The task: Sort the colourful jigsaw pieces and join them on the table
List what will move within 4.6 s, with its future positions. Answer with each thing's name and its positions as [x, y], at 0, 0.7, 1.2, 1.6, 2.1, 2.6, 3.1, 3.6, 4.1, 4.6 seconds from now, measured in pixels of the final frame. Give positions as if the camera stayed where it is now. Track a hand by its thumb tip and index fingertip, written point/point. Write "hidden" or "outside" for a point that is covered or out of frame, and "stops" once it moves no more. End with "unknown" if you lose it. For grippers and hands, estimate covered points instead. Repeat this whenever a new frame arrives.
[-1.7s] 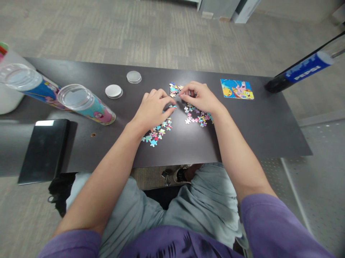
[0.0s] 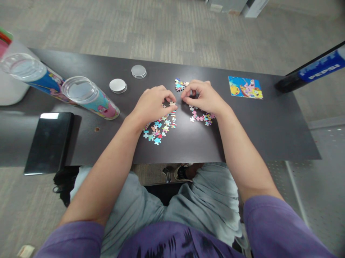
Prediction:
turquoise jigsaw piece: hidden [179, 88] [179, 91] [178, 92] [175, 95] [173, 102] [169, 107] stops
left hand: [173, 107]/[174, 104] [168, 104]/[172, 97] [167, 103]/[170, 98] [166, 105]/[167, 99] [164, 100]/[165, 97] [170, 101]/[171, 99] [166, 102]/[169, 99] stops
right hand: [181, 101]/[182, 100] [183, 96]/[178, 87] [179, 95]/[177, 90] [178, 96]/[177, 91] [175, 97]/[174, 95] [182, 91]/[180, 91] [179, 98]/[178, 96] [180, 102]/[184, 96] [186, 95]/[183, 92] [189, 102]/[190, 97]

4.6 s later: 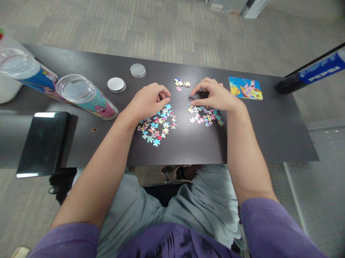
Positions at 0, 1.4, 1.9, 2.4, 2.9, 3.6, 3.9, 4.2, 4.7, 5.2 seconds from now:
yellow jigsaw piece: hidden hidden hidden hidden hidden [176, 82] [176, 82] [179, 89] [183, 94] [182, 98]
light blue jigsaw piece: hidden [184, 87] [179, 106] [178, 108] hidden hidden hidden hidden hidden hidden
pale multicoloured jigsaw piece: hidden hidden [181, 90] [181, 93] [185, 100] hidden hidden hidden hidden hidden
left hand: [166, 101]/[169, 99] [166, 102]/[169, 99] [166, 102]/[169, 100] [177, 108]/[176, 101] [172, 102]/[173, 101] stops
right hand: [189, 103]/[190, 97] [186, 89]/[185, 87] [179, 99]/[182, 98] [179, 95]/[182, 93] [188, 100]/[188, 99] [180, 99]/[176, 90] [179, 98]/[175, 87] [179, 95]/[176, 89] [187, 93]/[187, 93] [183, 98]/[182, 97]

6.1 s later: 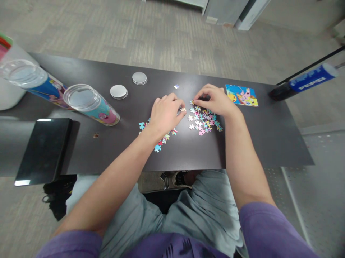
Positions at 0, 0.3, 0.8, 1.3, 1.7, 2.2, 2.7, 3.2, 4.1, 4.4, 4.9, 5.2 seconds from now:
bunch of mostly turquoise jigsaw pieces: [161, 135] [161, 135] [161, 135] [161, 135] [164, 134] [165, 135] [164, 131] [164, 130] [161, 117] [160, 107] [160, 104] [160, 103]
bunch of pink, yellow and blue jigsaw pieces: [204, 120] [204, 120] [204, 120] [204, 120] [204, 120] [209, 121] [211, 114] [214, 116] [210, 109] [210, 104] [212, 100] [212, 101]
white and purple jigsaw piece: [176, 87] [176, 87] [180, 96] hidden hidden hidden hidden hidden hidden hidden hidden hidden
left hand: [184, 111]/[183, 109] [182, 110]/[187, 111] [188, 115]/[195, 115] [181, 114]/[186, 109] [180, 125]/[184, 111] [169, 138]/[165, 115] [165, 138]/[158, 113] [166, 137]/[154, 111] [182, 122]/[183, 105] [178, 110]/[178, 98] [178, 110]/[167, 86] [168, 127]/[157, 103]
right hand: [191, 102]/[194, 102] [182, 95]/[176, 88] [186, 96]/[178, 95] [192, 91]/[185, 91] [192, 125]/[187, 121] [178, 124]/[181, 106] [190, 111]/[188, 97] [187, 119]/[191, 100] [192, 110]/[200, 94] [191, 106]/[193, 93] [196, 98]/[204, 82] [178, 117]/[176, 98]

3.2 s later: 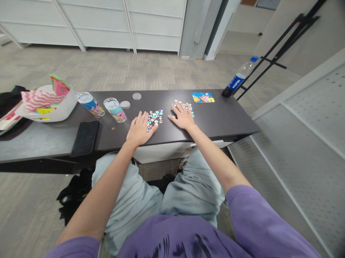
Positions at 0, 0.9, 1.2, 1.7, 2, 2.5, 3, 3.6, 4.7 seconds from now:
bunch of mostly turquoise jigsaw pieces: [154, 119] [152, 116] [151, 111] [151, 108] stops
bunch of pink, yellow and blue jigsaw pieces: [184, 110] [182, 107] [183, 105] stops
turquoise jigsaw piece: hidden hidden hidden hidden hidden [160, 123] [154, 124] [154, 117] hidden
left hand: [156, 125]/[148, 114] [166, 117]/[166, 108] [162, 110]/[163, 105] [162, 110]/[154, 98] [157, 120]/[149, 108] [158, 132]/[158, 123] [152, 124]/[153, 123] [150, 117]/[153, 118] [161, 123]/[161, 121]
right hand: [169, 115]/[171, 105] [172, 109]/[176, 101] [171, 108]/[172, 101] [173, 102]/[176, 93] [163, 114]/[161, 104] [163, 125]/[160, 120] [165, 122]/[163, 123] [161, 119]/[161, 119] [165, 116]/[165, 116]

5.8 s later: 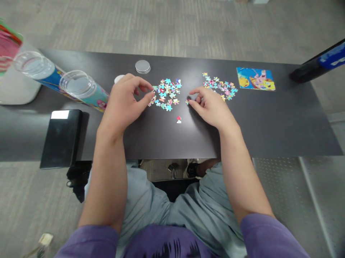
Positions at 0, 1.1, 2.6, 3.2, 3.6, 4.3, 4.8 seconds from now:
left hand: [152, 95]/[153, 94] [152, 106]/[153, 96] [172, 110]/[174, 100] [173, 112]/[175, 101] [171, 111]/[169, 95] [167, 106]/[163, 90] [164, 107]/[161, 91]
right hand: [187, 103]/[186, 99] [169, 105]/[165, 103] [179, 103]/[171, 100] [177, 103]/[174, 97] [170, 105]/[166, 99] [170, 102]/[168, 93] [173, 105]/[169, 93]

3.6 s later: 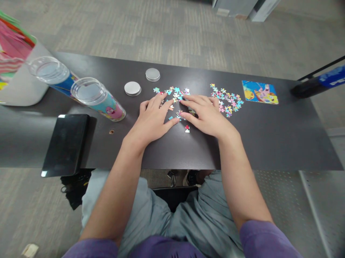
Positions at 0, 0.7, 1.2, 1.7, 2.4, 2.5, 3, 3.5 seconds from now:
left hand: [178, 119]/[176, 103] [175, 114]/[171, 98] [172, 115]/[169, 99] [163, 109]/[167, 99] [163, 114]/[160, 101] [160, 113]/[158, 100] [159, 114]/[163, 104] [153, 118]/[156, 107]
right hand: [178, 114]/[174, 107] [179, 111]/[176, 101] [182, 114]/[177, 101] [187, 112]/[181, 99] [187, 113]/[179, 100] [187, 113]/[179, 101] [185, 113]/[179, 102] [187, 112]/[181, 100]

